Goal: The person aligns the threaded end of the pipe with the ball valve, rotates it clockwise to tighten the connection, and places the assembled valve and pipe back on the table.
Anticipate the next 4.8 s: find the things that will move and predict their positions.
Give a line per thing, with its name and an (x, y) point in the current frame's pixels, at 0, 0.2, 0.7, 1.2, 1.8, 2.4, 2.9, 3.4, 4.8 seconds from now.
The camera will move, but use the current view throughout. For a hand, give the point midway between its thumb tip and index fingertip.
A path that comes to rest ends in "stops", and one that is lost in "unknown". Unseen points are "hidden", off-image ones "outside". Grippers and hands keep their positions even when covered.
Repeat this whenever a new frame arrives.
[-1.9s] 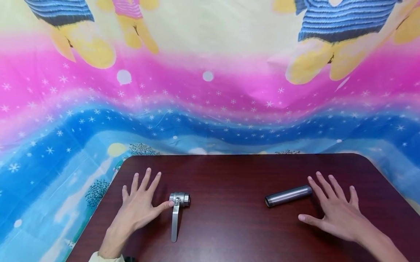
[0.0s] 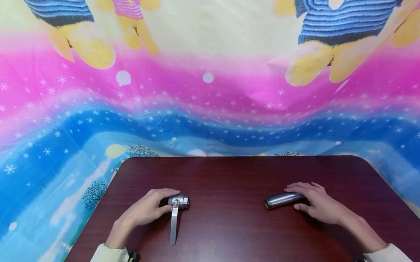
steel ball valve with lever handle: (177, 205) (177, 205) (177, 204) (178, 204) (181, 204) (185, 206) (190, 205) (197, 198) (210, 181)
threaded steel pipe: (287, 199) (287, 199) (287, 198) (287, 199) (287, 201) (285, 202) (279, 203) (271, 197) (257, 181)
left hand: (179, 200) (179, 200) (181, 200) (182, 200) (185, 200) (190, 201) (195, 200) (200, 193) (212, 178)
right hand: (291, 198) (292, 198) (291, 197) (291, 198) (292, 202) (291, 204) (285, 203) (277, 198) (263, 181)

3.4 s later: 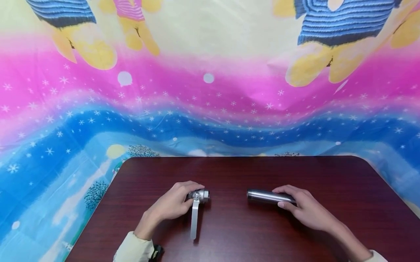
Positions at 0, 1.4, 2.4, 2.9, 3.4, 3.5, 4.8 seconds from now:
steel ball valve with lever handle: (198, 198) (210, 181) stops
threaded steel pipe: (271, 197) (257, 181) (249, 179) stops
left hand: (201, 193) (213, 178) stops
right hand: (277, 198) (264, 181) (255, 179) stops

